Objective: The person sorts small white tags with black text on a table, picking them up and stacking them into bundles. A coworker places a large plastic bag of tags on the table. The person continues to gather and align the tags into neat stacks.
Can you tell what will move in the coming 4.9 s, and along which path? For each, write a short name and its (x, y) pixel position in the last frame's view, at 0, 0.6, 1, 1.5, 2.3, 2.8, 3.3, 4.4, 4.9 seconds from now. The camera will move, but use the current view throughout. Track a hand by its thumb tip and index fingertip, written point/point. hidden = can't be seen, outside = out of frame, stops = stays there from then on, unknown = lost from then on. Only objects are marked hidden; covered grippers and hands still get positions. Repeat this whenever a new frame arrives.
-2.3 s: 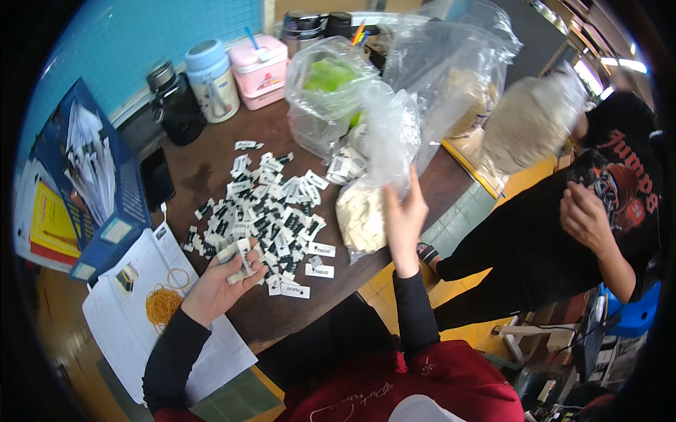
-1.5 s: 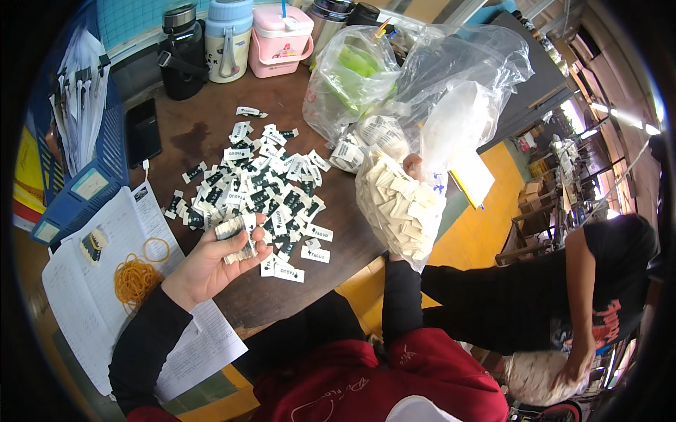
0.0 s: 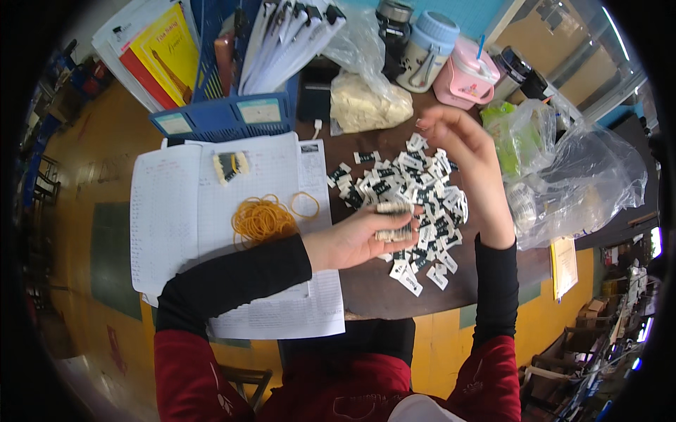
stack of black and white tags: (394, 222) (395, 233) (397, 273) (391, 284) (405, 258) (394, 218) (395, 224) (394, 230) (385, 224)
left hand: (407, 216)/(419, 212) (407, 234)/(414, 224) (397, 298)/(414, 275) (390, 310)/(416, 253) (406, 274)/(415, 269) (403, 230)/(408, 215) (403, 235)/(408, 222) (402, 243)/(404, 228) (393, 234)/(396, 221)
right hand: (431, 141)/(425, 114) (391, 261)/(394, 200) (404, 291)/(396, 254) (398, 300)/(393, 273) (420, 269)/(416, 245) (416, 228)/(424, 215) (415, 233)/(426, 219) (413, 239)/(414, 226) (404, 236)/(415, 216)

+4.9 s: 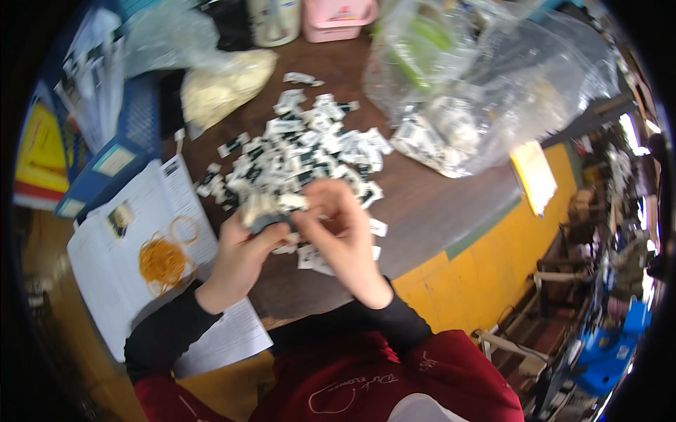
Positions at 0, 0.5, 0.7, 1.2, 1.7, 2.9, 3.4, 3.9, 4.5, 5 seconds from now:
stack of black and white tags: (269, 215) (270, 215) (278, 214) (280, 214) (280, 213) (285, 220) stops
left hand: (283, 223)/(285, 205) (285, 225)/(286, 208) (292, 223)/(294, 210) (295, 224)/(297, 208) (295, 223)/(295, 209) (299, 230)/(302, 218) (302, 232)/(303, 219) (304, 231)/(307, 225) stops
right hand: (298, 219)/(302, 192) (299, 225)/(291, 210) (299, 224)/(296, 207) stops

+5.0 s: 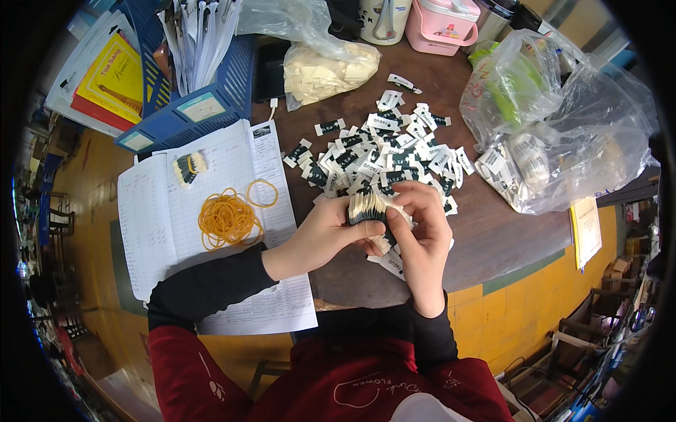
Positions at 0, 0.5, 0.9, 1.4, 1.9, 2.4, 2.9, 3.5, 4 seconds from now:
left hand: (382, 225)/(386, 221) (381, 229)/(387, 220) (383, 233)/(388, 218) (384, 238)/(388, 219) (383, 239)/(390, 221) (384, 237)/(392, 221) (383, 239)/(389, 225) (381, 244)/(381, 231) (381, 244)/(384, 227)
right hand: (389, 211)/(387, 200) (386, 214)/(386, 201) (387, 215)/(386, 203) (386, 219)/(386, 206) (385, 222)/(386, 207) (384, 222)/(386, 207) (381, 223)/(384, 208) stops

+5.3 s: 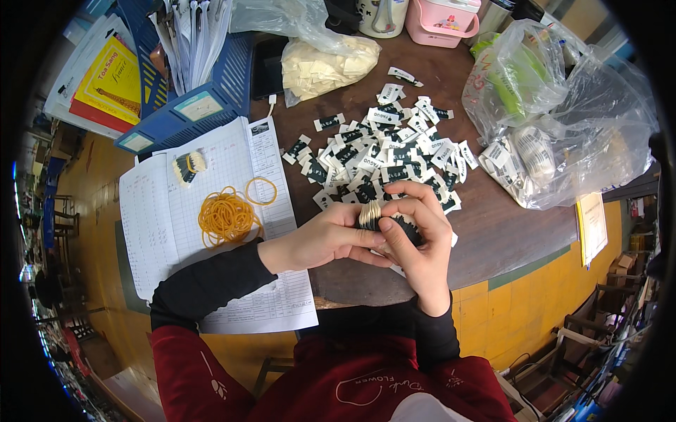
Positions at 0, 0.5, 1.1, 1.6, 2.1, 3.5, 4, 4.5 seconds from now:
right hand: (383, 223)/(384, 210) (384, 223)/(385, 211) (385, 220)/(384, 208) (384, 223)/(382, 210) (383, 224)/(381, 211) (376, 230)/(380, 215) (392, 221)/(402, 198) (401, 231)/(409, 210)

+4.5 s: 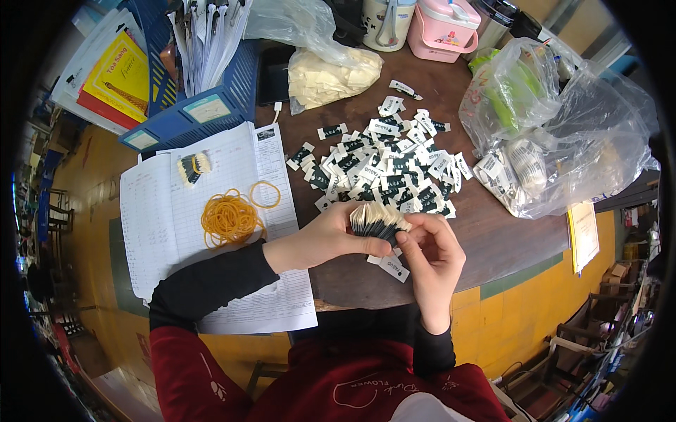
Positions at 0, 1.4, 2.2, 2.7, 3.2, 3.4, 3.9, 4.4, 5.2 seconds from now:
stack of black and white tags: (378, 226) (378, 229) (371, 210) (374, 212) (380, 272) (375, 279) (354, 279) (360, 281) (309, 306)
left hand: (386, 248)/(396, 221) (391, 250)/(407, 244) (386, 216)/(403, 205) (386, 222)/(404, 209) (378, 294)/(381, 288) (379, 301)/(393, 269) (344, 295)/(349, 263) (357, 298)/(357, 266) (315, 319)/(293, 293)
right hand: (398, 237)/(407, 217) (408, 240)/(406, 225) (419, 224)/(420, 224) (397, 242)/(396, 231) (386, 289)/(369, 259) (382, 292)/(375, 265) (360, 287)/(361, 264) (372, 293)/(368, 266) (307, 206)/(298, 189)

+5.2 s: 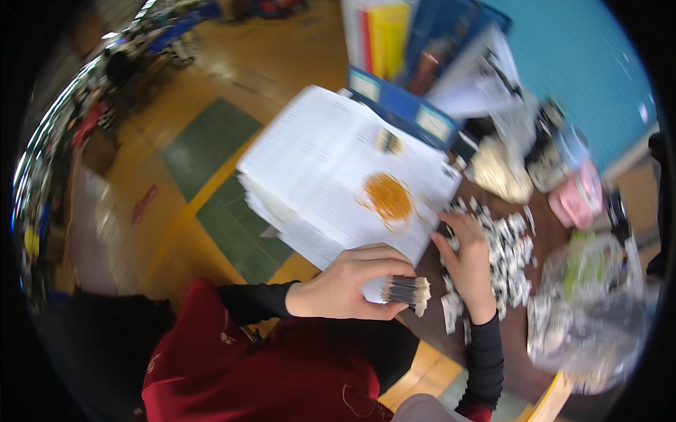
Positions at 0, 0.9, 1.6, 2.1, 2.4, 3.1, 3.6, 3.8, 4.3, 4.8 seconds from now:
stack of black and white tags: (406, 292) (440, 285) (469, 327) (469, 295) (476, 302) (428, 274) (450, 321) (437, 276) (447, 310) (442, 324)
orange rubber band: (426, 210) hidden hidden hidden hidden (439, 333) (441, 330) (442, 328) (465, 323) (453, 323)
left hand: (395, 305)/(409, 275) (434, 299)/(443, 274) (444, 333)/(474, 324) (460, 302)/(464, 288) (459, 305)/(476, 300) (423, 276)/(431, 271) (420, 317)/(430, 310) (438, 271)/(440, 266) (433, 301)/(445, 281) (424, 322)/(443, 297)
right hand: (442, 235)/(447, 221) (433, 283)/(446, 291) (488, 290)/(495, 293) (417, 323)/(425, 318) (414, 328)/(421, 320) (414, 386)/(424, 369) (420, 356)/(430, 343) (419, 364)/(418, 354) (446, 336)/(484, 304) (450, 331)/(458, 324)

